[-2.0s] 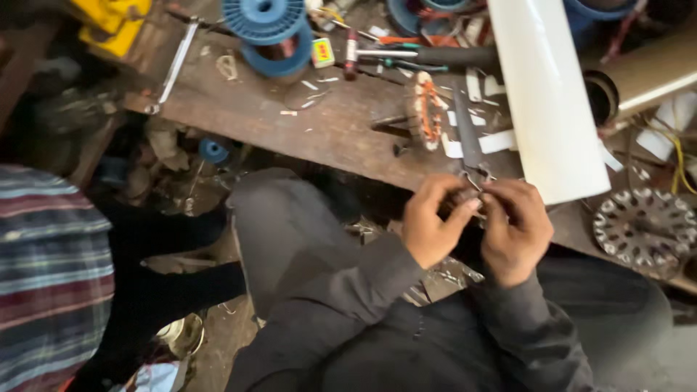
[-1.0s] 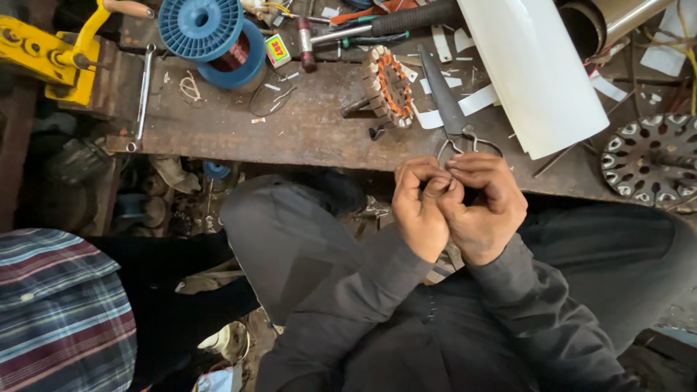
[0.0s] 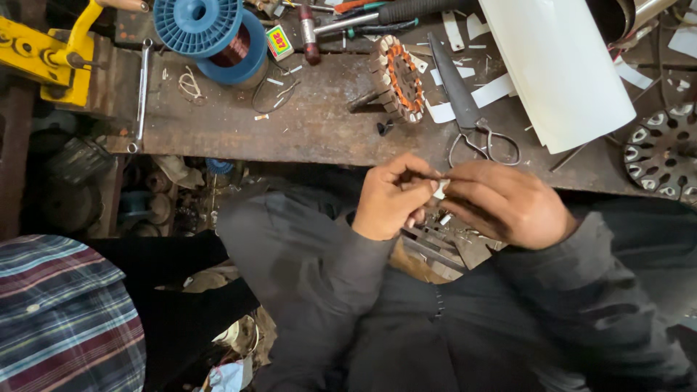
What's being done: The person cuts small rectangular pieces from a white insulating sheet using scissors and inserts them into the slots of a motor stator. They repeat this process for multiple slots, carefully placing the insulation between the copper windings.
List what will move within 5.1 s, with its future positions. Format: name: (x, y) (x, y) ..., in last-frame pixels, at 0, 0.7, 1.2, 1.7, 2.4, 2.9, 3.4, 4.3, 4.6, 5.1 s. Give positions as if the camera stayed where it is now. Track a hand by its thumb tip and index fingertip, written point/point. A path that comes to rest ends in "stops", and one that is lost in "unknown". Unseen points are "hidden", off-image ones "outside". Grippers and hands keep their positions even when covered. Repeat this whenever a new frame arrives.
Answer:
motor stator with copper windings: (399, 78) (396, 75) (391, 72) (391, 70) (393, 76) (385, 76) (383, 80) (387, 84) (388, 83) (402, 71)
small white insulation piece: (440, 189) (404, 102) (402, 105) (400, 108) (400, 109) hidden hidden hidden hidden hidden
left hand: (433, 185)/(435, 177) (378, 123)/(368, 108) (387, 125)/(379, 113) (389, 124)/(382, 112) (380, 116)/(382, 107) (393, 126)/(390, 117) (386, 113)/(386, 105) (380, 109)/(381, 103) (383, 115)/(375, 106) (394, 100)/(382, 97)
right hand: (449, 203)/(451, 183) (412, 106)/(413, 92) (422, 125)/(402, 101) (406, 113)/(409, 96) (408, 114)/(402, 97) (407, 106)/(407, 96) (402, 120)/(404, 97) (402, 127)/(407, 107) (472, 112)/(476, 93) (468, 167)/(482, 138)

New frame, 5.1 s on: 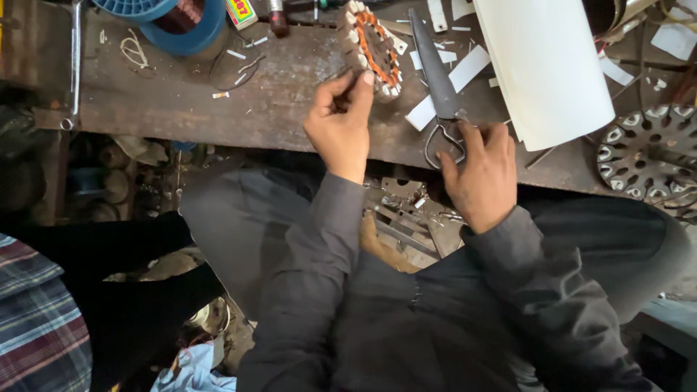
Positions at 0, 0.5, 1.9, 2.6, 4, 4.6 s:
large metal scissors: (444, 98) (446, 105) (437, 199) (440, 195) (458, 182) (463, 96)
long white insulation strip: (456, 81) (460, 74) (449, 107) (472, 74) stops
small white insulation piece: hidden hidden (413, 128) (399, 121) stops
left hand: (367, 78)/(354, 74) (431, 150)/(421, 122) (409, 135)/(410, 122) (394, 124)/(390, 111) (400, 130)/(392, 99) (397, 126)/(389, 116)
right hand: (443, 155)/(459, 126) (454, 145)/(471, 111) (429, 254)/(426, 202) (429, 247)/(427, 198) (436, 228)/(452, 180) (467, 135)/(488, 105)

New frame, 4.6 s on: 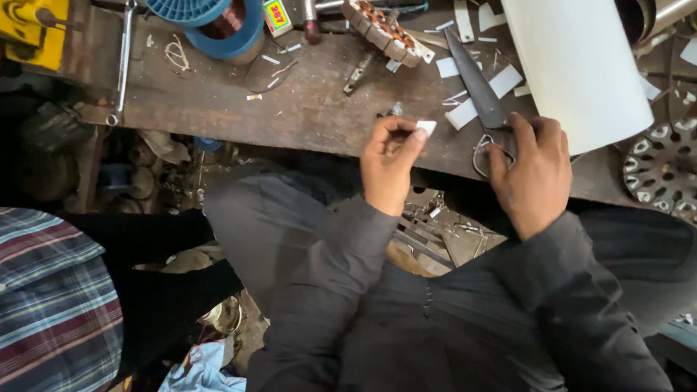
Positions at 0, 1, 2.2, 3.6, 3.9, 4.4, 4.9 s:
motor stator with copper windings: (381, 33) (384, 39) (407, 94) stops
small white insulation piece: (426, 127) (441, 142) (398, 132) (401, 109) stops
left hand: (421, 136)/(413, 126) (381, 49)/(354, 47) (394, 139)/(387, 132) (394, 131)/(381, 109) (393, 133)/(383, 112) stops
right hand: (490, 146)/(511, 118) (454, 145)/(454, 130) (410, 147)/(407, 120) (408, 117)/(413, 102) (404, 112)/(405, 96) (408, 111)/(409, 100) (406, 120)/(411, 104)

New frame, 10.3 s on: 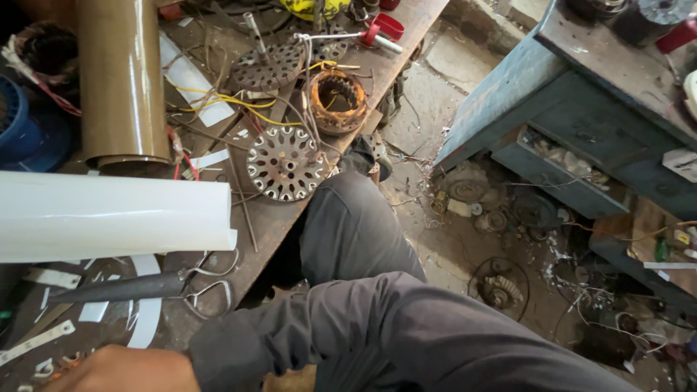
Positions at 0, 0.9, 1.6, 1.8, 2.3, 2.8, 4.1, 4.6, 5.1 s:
left hand: (115, 338)/(100, 341) outside outside outside outside outside outside outside outside

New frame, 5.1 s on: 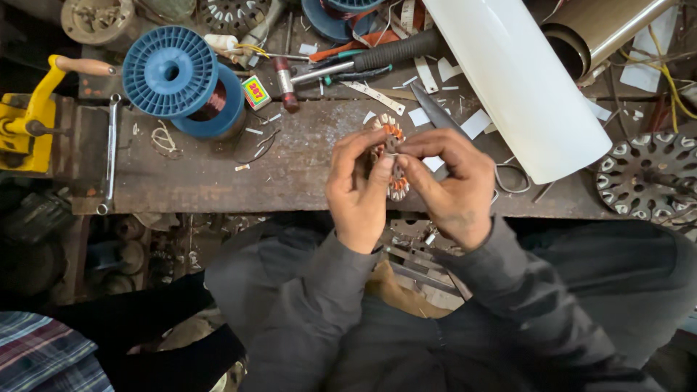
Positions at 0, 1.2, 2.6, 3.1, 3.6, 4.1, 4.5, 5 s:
small white insulation piece: (391, 156) (428, 160) (403, 156) (388, 159) (399, 148) (400, 155) (397, 159) (380, 170)
left hand: (390, 162)/(382, 146) (416, 166)/(410, 141) (391, 156)/(391, 156) (380, 158)/(374, 153) (387, 157)/(378, 149) (389, 157)/(387, 147) (387, 157)/(389, 151) (364, 159)/(359, 148)
right hand: (402, 161)/(408, 152) (429, 169)/(448, 122) (402, 158)/(421, 163) (399, 158)/(397, 142) (406, 155)/(415, 128) (403, 179)/(403, 161) (400, 168)/(410, 142) (391, 175)/(395, 163)

